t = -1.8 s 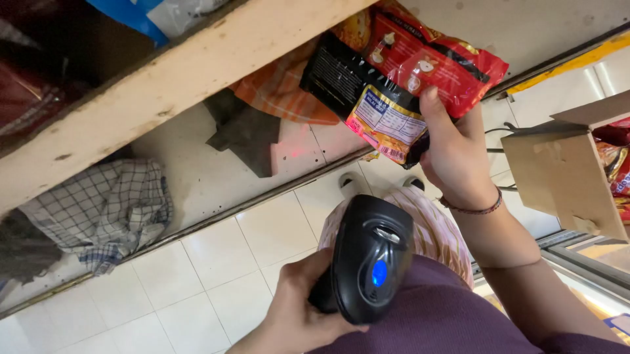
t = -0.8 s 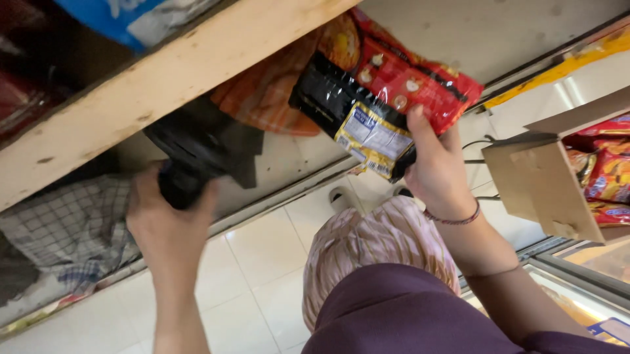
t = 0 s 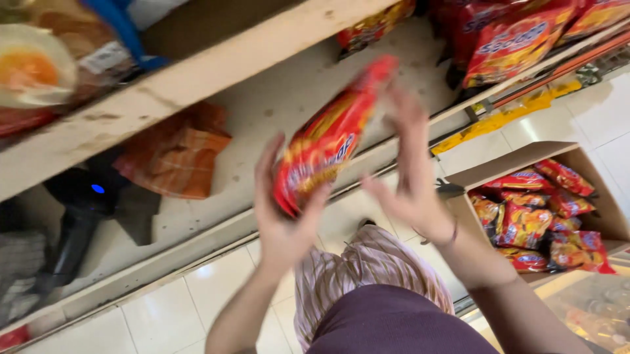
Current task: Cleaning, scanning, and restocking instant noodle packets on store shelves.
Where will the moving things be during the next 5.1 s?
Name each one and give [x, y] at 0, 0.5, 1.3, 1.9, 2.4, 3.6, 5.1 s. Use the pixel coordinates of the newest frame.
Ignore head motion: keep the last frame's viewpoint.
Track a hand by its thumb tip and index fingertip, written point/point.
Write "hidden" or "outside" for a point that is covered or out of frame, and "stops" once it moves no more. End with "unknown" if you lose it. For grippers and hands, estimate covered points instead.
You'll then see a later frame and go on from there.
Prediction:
red and black noodle packet: [330, 140] [307, 60] [318, 21] [306, 92] stops
red and black noodle packet: [524, 224] [524, 224] [524, 224] [524, 224] [509, 203] [457, 283] [368, 334]
dark gray-green cloth: [138, 211] [138, 211] [138, 211] [138, 211] [138, 211] [138, 211] outside
left hand: [327, 187]/[277, 137] [301, 81]/[294, 65] [310, 37]/[279, 1] [474, 227]/[477, 219] [485, 212]/[485, 187] [184, 240]/[131, 241] outside/[313, 345]
right hand: [363, 180]/[393, 107] [334, 76]/[363, 23] [318, 69]/[349, 38] [503, 230]/[527, 225] [492, 220]/[512, 203] [471, 277]/[474, 240] [366, 311]/[367, 283]

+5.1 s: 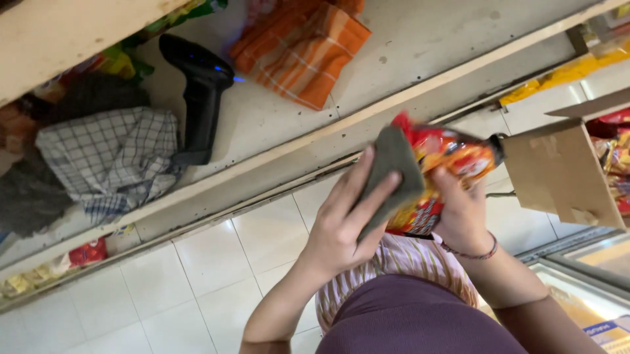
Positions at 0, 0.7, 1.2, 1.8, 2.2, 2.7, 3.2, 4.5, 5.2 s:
red and black noodle packet: [443, 172] [413, 166] [410, 127] [453, 149] [454, 136] [459, 150] [447, 128] [478, 113] [473, 182]
dark gray-green cloth: [394, 179] [382, 136] [406, 179] [376, 197] [371, 215] [406, 112] [398, 157] [213, 117] [220, 114]
orange plaid cloth: [300, 49] [300, 49] [300, 49] [300, 49] [300, 49] [300, 49] [300, 49] [300, 49] [455, 119]
left hand: [386, 212]/[389, 171] [417, 182]/[407, 128] [446, 206]/[462, 169] [434, 196]/[397, 149] [401, 216]/[406, 194] [448, 138]/[431, 92] [437, 187]/[441, 148] [272, 143]/[247, 93] [452, 195]/[465, 141]
right hand: [431, 172]/[435, 145] [456, 169]/[426, 162] [502, 114]/[439, 88] [529, 99]/[468, 84] [509, 110]/[483, 95] [478, 142]/[437, 127] [496, 93]/[426, 97] [572, 92]/[552, 65] [444, 199]/[446, 164]

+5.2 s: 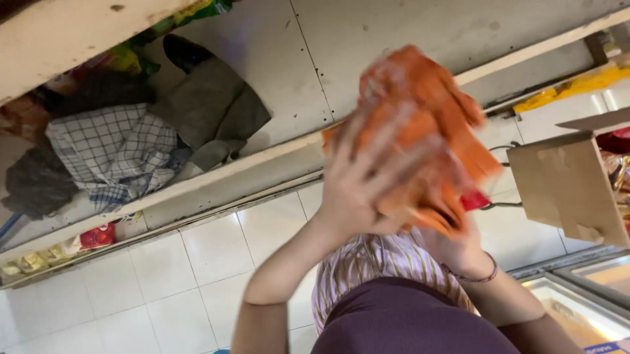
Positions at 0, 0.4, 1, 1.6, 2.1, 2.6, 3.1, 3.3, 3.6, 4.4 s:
red and black noodle packet: [471, 197] [445, 211] [394, 167] [424, 185] [383, 147] [429, 149] [500, 140] [504, 151] [362, 160] [366, 162]
orange plaid cloth: [418, 143] [361, 193] [315, 224] [366, 263] [401, 239] [389, 222] [305, 61] [278, 22] stops
left hand: [439, 211]/[450, 159] [394, 236]/[396, 199] [363, 243]/[367, 232] [374, 293]/[390, 283] [423, 260]/[423, 226] [401, 242]/[422, 235] [341, 113]/[345, 55] [462, 244]/[436, 148] [346, 196]/[334, 156] [293, 201]/[296, 158]
right hand: [441, 213]/[445, 177] [447, 206]/[410, 200] [495, 148]/[452, 113] [506, 189]/[444, 161] [477, 197]/[384, 189] [517, 132]/[445, 118] [614, 150]/[562, 85] [584, 212]/[545, 128] [438, 212]/[501, 114] [418, 153]/[405, 134]

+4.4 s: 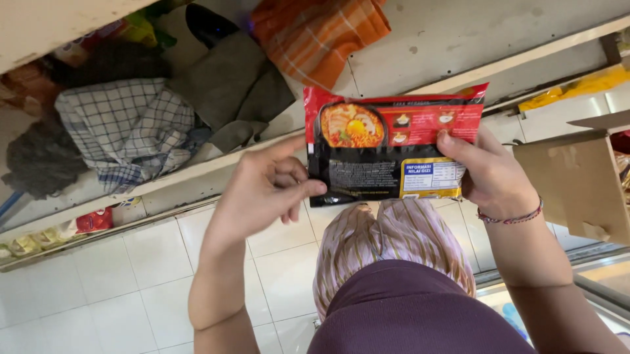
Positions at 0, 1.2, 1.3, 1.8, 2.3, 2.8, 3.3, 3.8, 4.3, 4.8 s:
black barcode scanner: [209, 24] [207, 24] [200, 15] [429, 207] [387, 164] [473, 69] [478, 38] [443, 56] [426, 85] [513, 97]
red and black noodle packet: [392, 146] [459, 72] [457, 73] [456, 64] [468, 61] [444, 49] [429, 45] [423, 40] [429, 46] [422, 48]
left hand: [315, 182]/[318, 137] [229, 66]/[182, 28] [231, 62]/[202, 43] [377, 282]/[390, 221] [375, 236]/[376, 189] [465, 130]/[462, 104] [459, 115]/[452, 87] [431, 124]/[421, 103] [413, 155]/[387, 141] [463, 189]/[453, 155]
right hand: [446, 139]/[430, 119] [514, 87]/[493, 69] [512, 84]/[489, 70] [514, 72]/[486, 53] [527, 72]/[491, 50] [463, 101]/[460, 86] [471, 103]/[489, 62] [464, 102]/[456, 88] [486, 85]/[475, 71] [464, 107]/[468, 89]

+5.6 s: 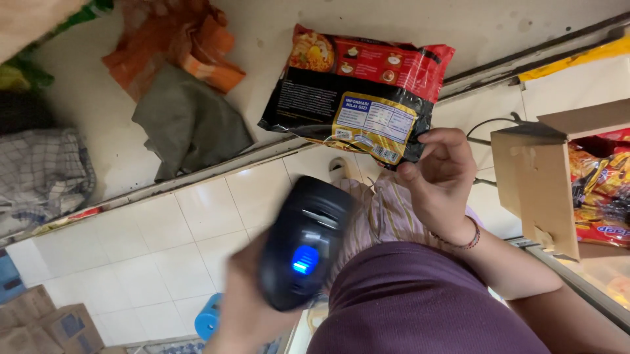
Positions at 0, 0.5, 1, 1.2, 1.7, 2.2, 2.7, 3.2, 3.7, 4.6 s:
black barcode scanner: [305, 244] [129, 77] [136, 108] stops
red and black noodle packet: [354, 96] [370, 104] [365, 64] [493, 24] outside outside [434, 231] stops
red and black noodle packet: hidden outside outside outside outside outside outside outside outside [444, 246]
left hand: [315, 277]/[294, 231] [164, 110]/[125, 99] [367, 136]/[346, 88] [381, 46]/[385, 16] outside outside [526, 192]/[536, 164] [581, 175]/[575, 164] [622, 165]/[619, 152] [256, 189]/[228, 176]
right hand: [403, 166]/[422, 142] [444, 157]/[458, 106] [397, 192]/[406, 163] [501, 52]/outside outside outside [557, 209]/[589, 196] [606, 196]/outside outside [496, 204]/[479, 174]

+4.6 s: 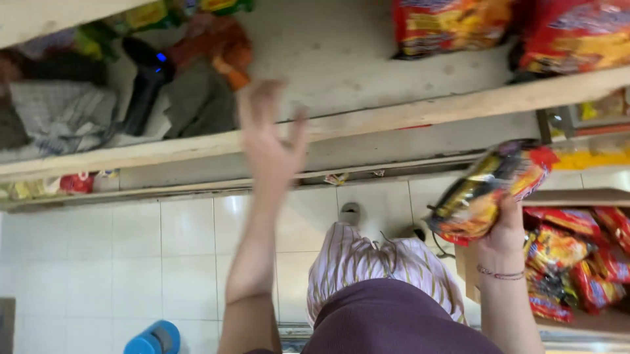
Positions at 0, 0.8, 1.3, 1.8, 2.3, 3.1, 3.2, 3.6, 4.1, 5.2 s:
dark gray-green cloth: [202, 103] [340, 160] [406, 220] [448, 134] [421, 201] [437, 210] [410, 214] [355, 179] [379, 212] [410, 171]
red and black noodle packet: [490, 192] [429, 211] [555, 195] [488, 189] [515, 175] [528, 142] [537, 151] [524, 152] [503, 169] [461, 203]
left hand: [301, 108]/[283, 81] [330, 246]/[317, 150] [405, 262]/[415, 204] [439, 164]/[453, 123] [420, 228]/[446, 191] [437, 250]/[469, 218] [414, 264]/[430, 227] [413, 212]/[403, 175] [380, 229]/[385, 205] [411, 211]/[424, 167]
right hand: [519, 202]/[500, 178] [440, 217]/[452, 184] [525, 209]/[559, 186] [477, 200]/[465, 177] [557, 167]/[496, 139] [558, 157]/[514, 117] [580, 161]/[540, 116] [566, 172]/[516, 130] [513, 184]/[486, 163] [489, 191]/[438, 167]

